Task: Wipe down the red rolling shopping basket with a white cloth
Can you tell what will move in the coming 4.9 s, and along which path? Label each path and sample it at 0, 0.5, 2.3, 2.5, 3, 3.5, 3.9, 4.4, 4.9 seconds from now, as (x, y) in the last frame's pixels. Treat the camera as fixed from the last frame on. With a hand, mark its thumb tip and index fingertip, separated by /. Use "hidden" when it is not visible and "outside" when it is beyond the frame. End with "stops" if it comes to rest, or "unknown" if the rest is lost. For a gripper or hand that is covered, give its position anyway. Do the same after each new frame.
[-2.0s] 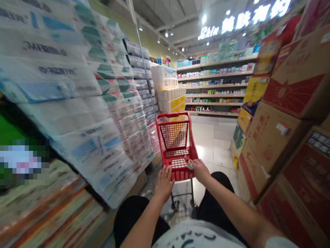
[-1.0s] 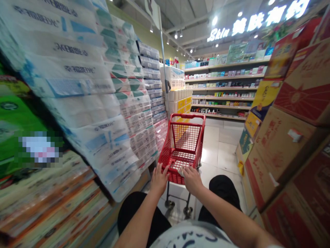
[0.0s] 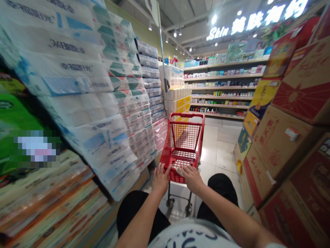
white cloth: (179, 169) (183, 168) hidden (180, 174) (179, 174) (179, 175) (179, 175) (179, 176) (181, 178)

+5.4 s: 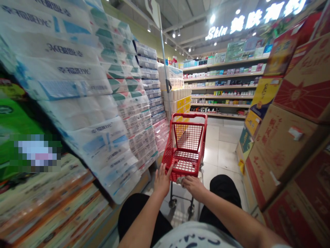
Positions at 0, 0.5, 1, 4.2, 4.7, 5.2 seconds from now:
red rolling shopping basket: (186, 149) (185, 148) (185, 149) (191, 144) (188, 145) (187, 147)
white cloth: (180, 180) (180, 181) (179, 178) (189, 181) (188, 184) (185, 179)
left hand: (166, 178)/(171, 165) (166, 178)/(172, 165) (168, 178)/(172, 165) (183, 174)/(185, 163) (181, 179)/(184, 169) (179, 179)/(183, 170)
right hand: (184, 187)/(184, 187) (184, 187)/(184, 187) (184, 181)/(180, 181) (190, 183)/(188, 185) (189, 186)/(187, 186) unknown

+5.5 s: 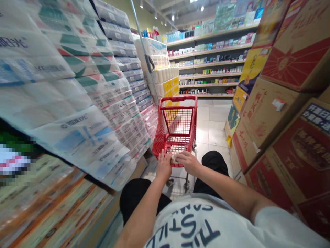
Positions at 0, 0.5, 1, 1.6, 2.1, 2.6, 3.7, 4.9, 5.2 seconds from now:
white cloth: (174, 158) (169, 159) (169, 160) (174, 156) (181, 157) (179, 162) (180, 161) (175, 162) (172, 163)
left hand: (168, 163)/(172, 155) (163, 163)/(168, 156) (162, 164)/(168, 156) (167, 162)/(172, 153) (172, 161)/(177, 152) (169, 162)/(173, 153) (167, 162)/(170, 153) (173, 163)/(171, 158) (169, 165)/(168, 160)
right hand: (178, 162)/(175, 162) (176, 161)/(171, 160) (176, 164)/(170, 161) (179, 156)/(173, 153) (184, 159)/(180, 159) (181, 164)/(180, 165) (180, 164)/(179, 166) (177, 163)/(176, 162) (177, 165)/(174, 163)

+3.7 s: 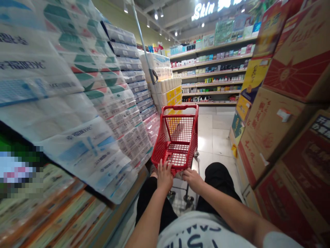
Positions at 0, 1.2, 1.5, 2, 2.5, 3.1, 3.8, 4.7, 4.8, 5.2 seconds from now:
red rolling shopping basket: (177, 141) (178, 144) (181, 145) (184, 146) (182, 146) stops
white cloth: (182, 173) (177, 174) (174, 175) (182, 166) (183, 166) (186, 161) (187, 159) (189, 153) (187, 152) (184, 154)
left hand: (169, 173)/(172, 164) (175, 176)/(173, 170) (171, 177)/(170, 172) (179, 176)/(180, 172) (177, 176)/(177, 177) (177, 172)/(178, 171) (176, 174)/(176, 172) (175, 175)/(176, 173) (175, 175)/(176, 173) (176, 172)/(176, 172)
right hand: (182, 177)/(181, 179) (180, 176)/(178, 174) (179, 178)/(176, 175) (184, 167)/(179, 163) (185, 163)/(181, 160) (186, 159)/(182, 157) (190, 159)/(183, 155) (194, 151)/(192, 144) (191, 154)/(189, 146) (185, 158)/(184, 151)

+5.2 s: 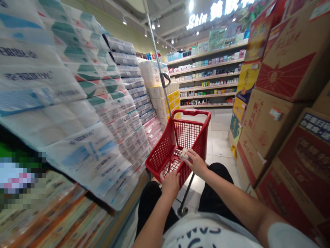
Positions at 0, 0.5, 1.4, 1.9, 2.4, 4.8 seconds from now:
red rolling shopping basket: (180, 147) (180, 143) (188, 135) (188, 132) (188, 132) (191, 143)
white cloth: (184, 155) (185, 154) (190, 142) (189, 141) (192, 142) (190, 156)
left hand: (177, 173)/(177, 174) (180, 169)/(179, 171) (182, 158)/(181, 160) (182, 155)/(182, 157) (186, 155)/(186, 154) (185, 166)/(185, 166)
right hand: (185, 159)/(184, 153) (186, 157)/(184, 152) (191, 146)/(189, 141) (192, 145)/(189, 139) (193, 144)/(192, 140) (191, 157)/(189, 155)

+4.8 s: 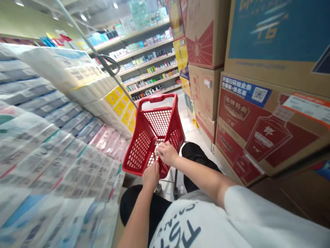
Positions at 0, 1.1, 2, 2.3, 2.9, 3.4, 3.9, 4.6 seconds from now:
white cloth: (158, 151) (157, 151) (155, 155) (157, 157) (162, 162) (163, 157) (164, 158) (162, 163)
right hand: (159, 152)/(156, 151) (161, 154)/(155, 152) (160, 156)/(154, 155) (164, 160)/(159, 157) (164, 165)/(161, 160) (164, 162)/(161, 159) (164, 162)/(162, 159) (163, 165)/(160, 163)

